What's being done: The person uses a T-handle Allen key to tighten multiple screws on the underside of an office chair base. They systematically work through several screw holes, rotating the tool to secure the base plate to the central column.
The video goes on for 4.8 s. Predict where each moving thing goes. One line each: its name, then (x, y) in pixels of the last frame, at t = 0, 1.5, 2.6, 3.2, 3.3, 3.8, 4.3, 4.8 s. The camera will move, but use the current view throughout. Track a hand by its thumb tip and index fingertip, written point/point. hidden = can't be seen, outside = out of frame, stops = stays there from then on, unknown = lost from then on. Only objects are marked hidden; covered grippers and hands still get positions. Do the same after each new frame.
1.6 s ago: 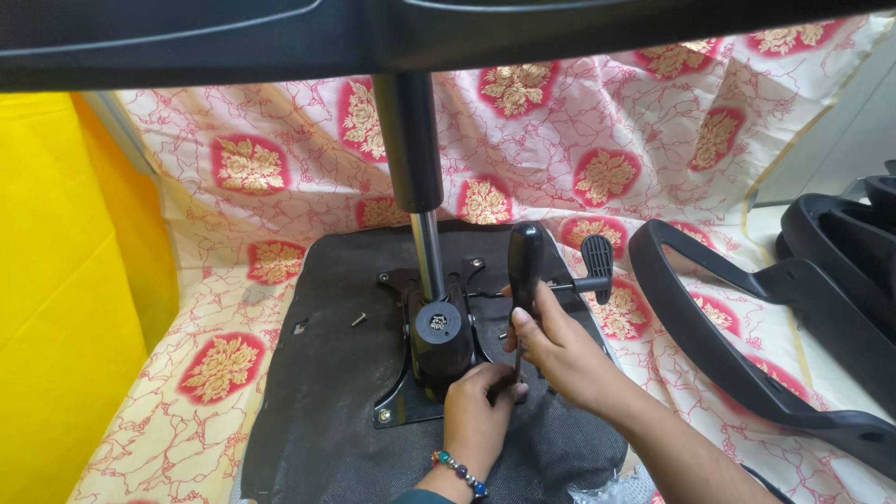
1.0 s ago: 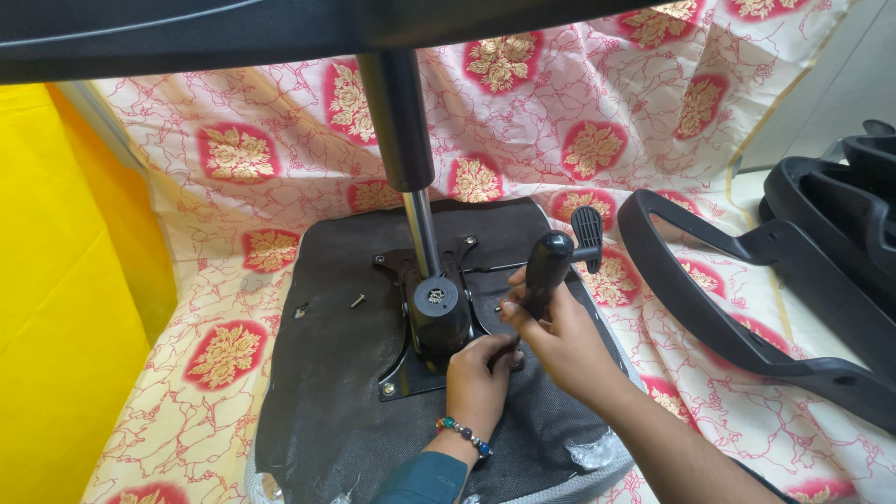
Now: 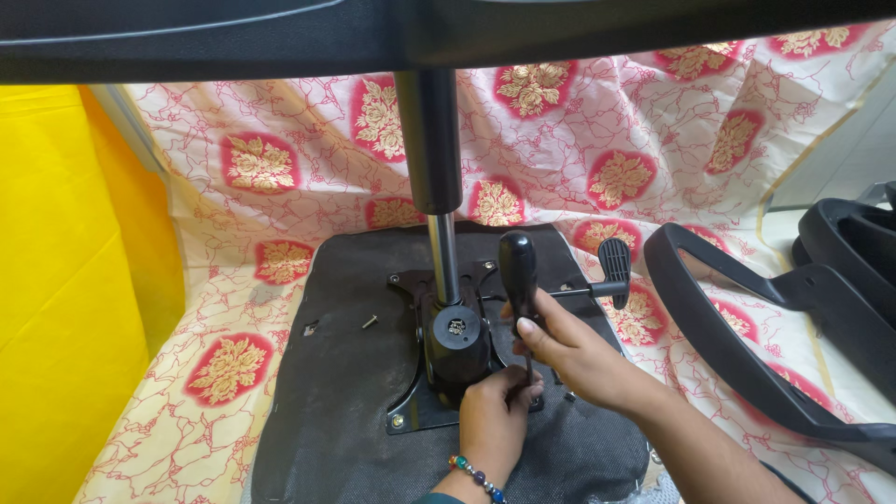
black-handled screwdriver: (522, 300) (551, 319) (556, 312) (560, 304) (545, 304) (554, 298) (562, 314) (570, 315)
left hand: (535, 387)/(538, 378) (530, 391)/(539, 377) (533, 387)/(531, 369) (534, 391)/(529, 351) (530, 395)/(528, 349) (538, 393)/(525, 365) (542, 394)/(528, 382) (537, 389)/(534, 380)
right hand: (516, 325)/(502, 310) (534, 358)/(529, 344) (543, 339)/(537, 306) (541, 328)/(533, 318) (546, 325)/(530, 319) (538, 323)/(534, 308) (540, 343)/(557, 310) (545, 341)/(554, 324)

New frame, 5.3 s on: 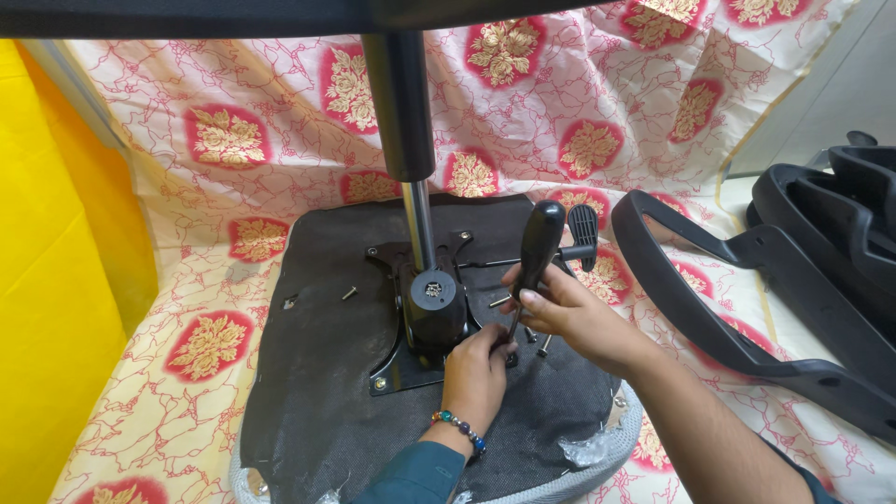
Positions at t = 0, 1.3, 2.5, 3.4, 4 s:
black-handled screwdriver: (532, 266) (532, 273) (532, 260) (536, 280) (515, 293)
right hand: (524, 296)/(510, 282) (513, 295)/(512, 260) (508, 288)/(519, 281) (500, 301)/(517, 283) (489, 318)/(504, 283)

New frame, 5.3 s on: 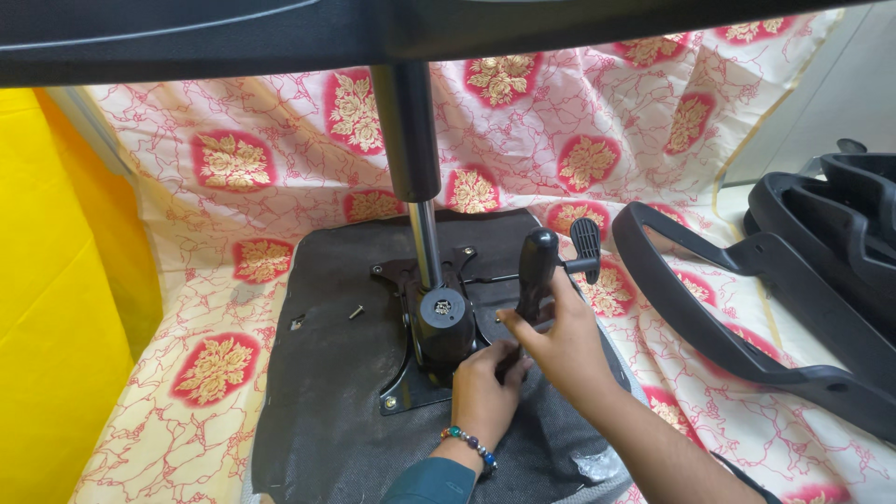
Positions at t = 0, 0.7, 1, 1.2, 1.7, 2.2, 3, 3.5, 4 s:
black-handled screwdriver: (532, 291) (549, 303) (523, 288) (525, 282) (533, 296) (521, 293) (528, 287) (532, 286) (545, 301)
right hand: (504, 317)/(529, 280) (515, 327)/(542, 306) (518, 321)/(500, 295) (512, 321)/(517, 274) (516, 328)/(518, 299) (520, 324)/(516, 301) (524, 322)/(508, 302) (512, 322)/(510, 284) (512, 327)/(534, 299)

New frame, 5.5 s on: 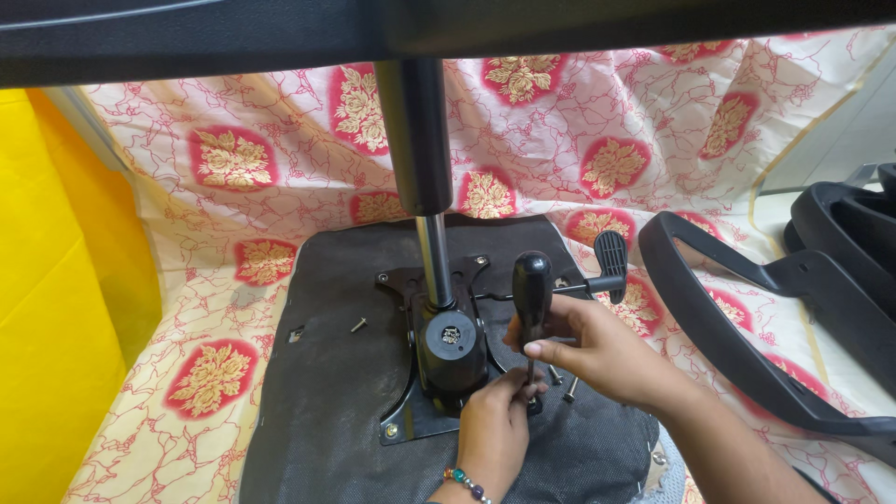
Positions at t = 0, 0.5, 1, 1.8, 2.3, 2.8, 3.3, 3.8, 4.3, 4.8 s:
black-handled screwdriver: (531, 312) (522, 320) (551, 331) (547, 318) (517, 319) (542, 330) (551, 335) (543, 313) (530, 323) (555, 332)
right hand: (525, 352)/(510, 330) (515, 359)/(507, 318) (518, 357)/(527, 324) (519, 357)/(522, 329) (504, 365)/(504, 306) (531, 373)/(534, 318) (546, 379)/(525, 347) (515, 355)/(524, 327) (516, 368)/(519, 331) (533, 371)/(541, 334)

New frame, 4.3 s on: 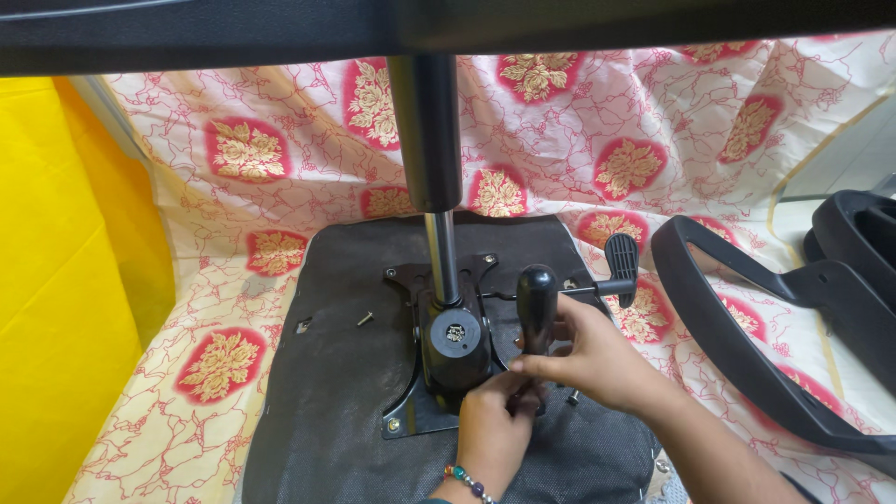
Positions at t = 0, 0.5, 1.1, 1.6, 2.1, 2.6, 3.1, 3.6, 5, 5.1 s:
black-handled screwdriver: (536, 323) (561, 334) (567, 337) (545, 323) (527, 314) (567, 326) (540, 328) (550, 335) (542, 322) (546, 324)
right hand: (519, 367)/(525, 331) (536, 371)/(546, 336) (549, 377)/(553, 340) (539, 367)/(523, 345) (524, 356)/(511, 328) (538, 365)/(548, 326) (533, 366)/(547, 334) (547, 369)/(540, 329) (533, 368)/(535, 331) (530, 367)/(543, 340)

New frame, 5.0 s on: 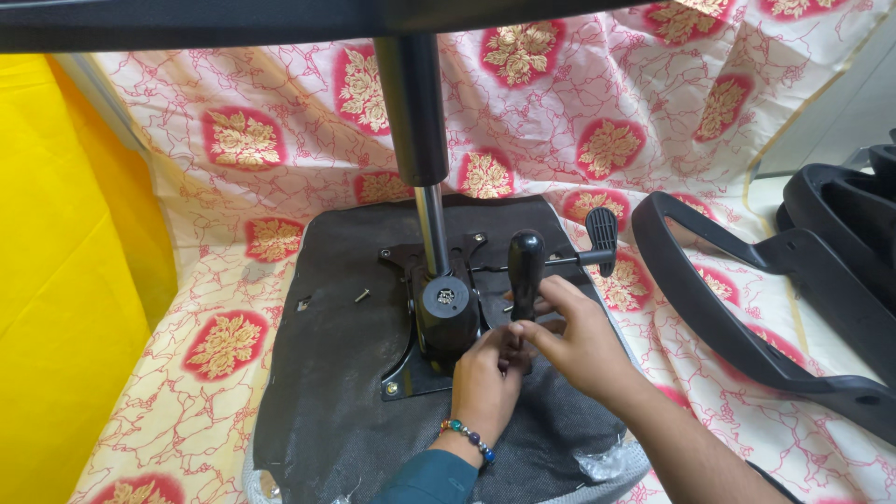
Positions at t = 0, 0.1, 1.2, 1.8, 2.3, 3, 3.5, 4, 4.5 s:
black-handled screwdriver: (524, 288) (527, 290) (527, 288) (534, 291) (546, 296) (546, 288) (548, 281) (542, 282) (531, 288)
right hand: (516, 330)/(516, 296) (513, 330)/(525, 304) (510, 326)/(524, 299) (530, 328)/(515, 304) (534, 333)/(531, 309) (542, 325)/(524, 303) (541, 319)/(531, 290) (518, 321)/(534, 291) (526, 332)/(519, 295)

